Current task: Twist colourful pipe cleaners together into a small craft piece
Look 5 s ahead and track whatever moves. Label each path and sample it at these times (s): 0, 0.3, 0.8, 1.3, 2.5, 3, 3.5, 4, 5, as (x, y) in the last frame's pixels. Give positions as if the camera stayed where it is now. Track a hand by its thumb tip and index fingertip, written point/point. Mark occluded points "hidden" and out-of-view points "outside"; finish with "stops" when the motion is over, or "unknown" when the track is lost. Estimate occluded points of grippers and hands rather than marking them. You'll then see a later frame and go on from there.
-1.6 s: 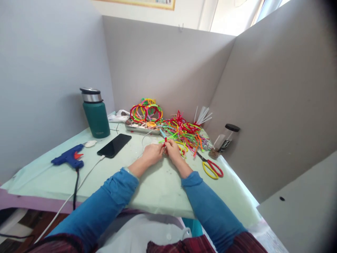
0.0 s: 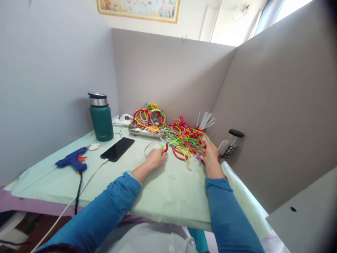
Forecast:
wire hoop wrapped with red and light blue pipe cleaners: (157, 147) (157, 145) (155, 143) (156, 144) (159, 141) (160, 142) (158, 145) (158, 143) (162, 142)
left hand: (166, 153)/(165, 156) (166, 153)/(166, 157) (165, 148)/(167, 153) (166, 150)/(167, 152) (167, 151)/(167, 156) (168, 150)/(169, 155) (166, 149)/(166, 153) (167, 148)/(166, 150) (167, 147)/(167, 150)

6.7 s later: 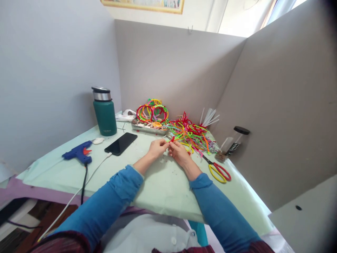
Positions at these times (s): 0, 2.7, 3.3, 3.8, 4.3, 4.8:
right hand: (170, 143)/(171, 145) (168, 145)/(167, 150) (169, 144)/(168, 149) (170, 138)/(171, 141) (170, 142)/(172, 143) (178, 139)/(178, 141)

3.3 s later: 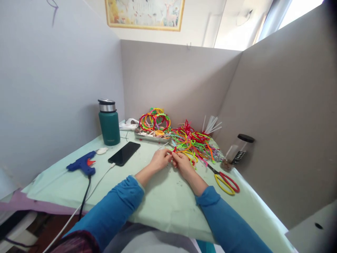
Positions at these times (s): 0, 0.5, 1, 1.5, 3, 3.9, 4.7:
orange pipe cleaner: hidden hidden hidden hidden (170, 168) (166, 179) (182, 181)
left hand: (171, 156)/(173, 155) (171, 149)/(170, 152) (171, 151)/(169, 155) (169, 161)/(166, 164) (167, 150)/(166, 151) (167, 154)/(168, 153) (167, 157)/(169, 156)
right hand: (173, 153)/(172, 158) (173, 147)/(175, 150) (174, 152)/(176, 152) (181, 148)/(182, 150) (174, 149)/(173, 152) (169, 154)/(169, 157) (172, 154)/(170, 157)

